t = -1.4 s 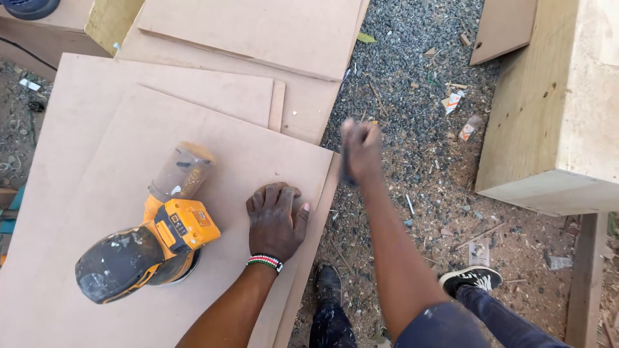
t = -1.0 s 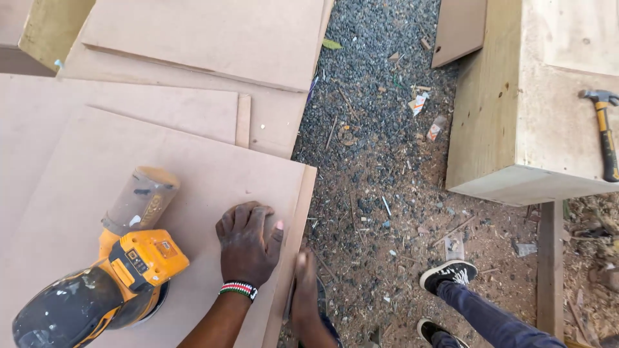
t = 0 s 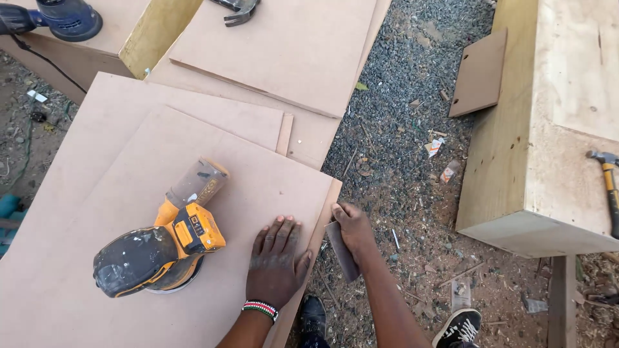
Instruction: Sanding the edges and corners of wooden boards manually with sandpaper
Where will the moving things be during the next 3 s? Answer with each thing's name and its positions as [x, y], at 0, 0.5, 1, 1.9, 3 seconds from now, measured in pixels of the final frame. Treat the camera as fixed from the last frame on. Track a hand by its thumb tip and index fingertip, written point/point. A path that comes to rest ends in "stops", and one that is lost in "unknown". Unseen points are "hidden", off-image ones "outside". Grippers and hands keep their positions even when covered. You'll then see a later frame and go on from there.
dark sandpaper piece: [341, 251] [348, 229] [306, 305] outside [333, 172]
left hand: [307, 249]/[299, 222] [302, 253]/[297, 225] [297, 254]/[297, 230] [239, 308]/[242, 286] [248, 286]/[245, 264]
right hand: [339, 204]/[336, 206] [338, 186]/[334, 181] [332, 263]/[327, 263] outside [327, 178]/[346, 158]

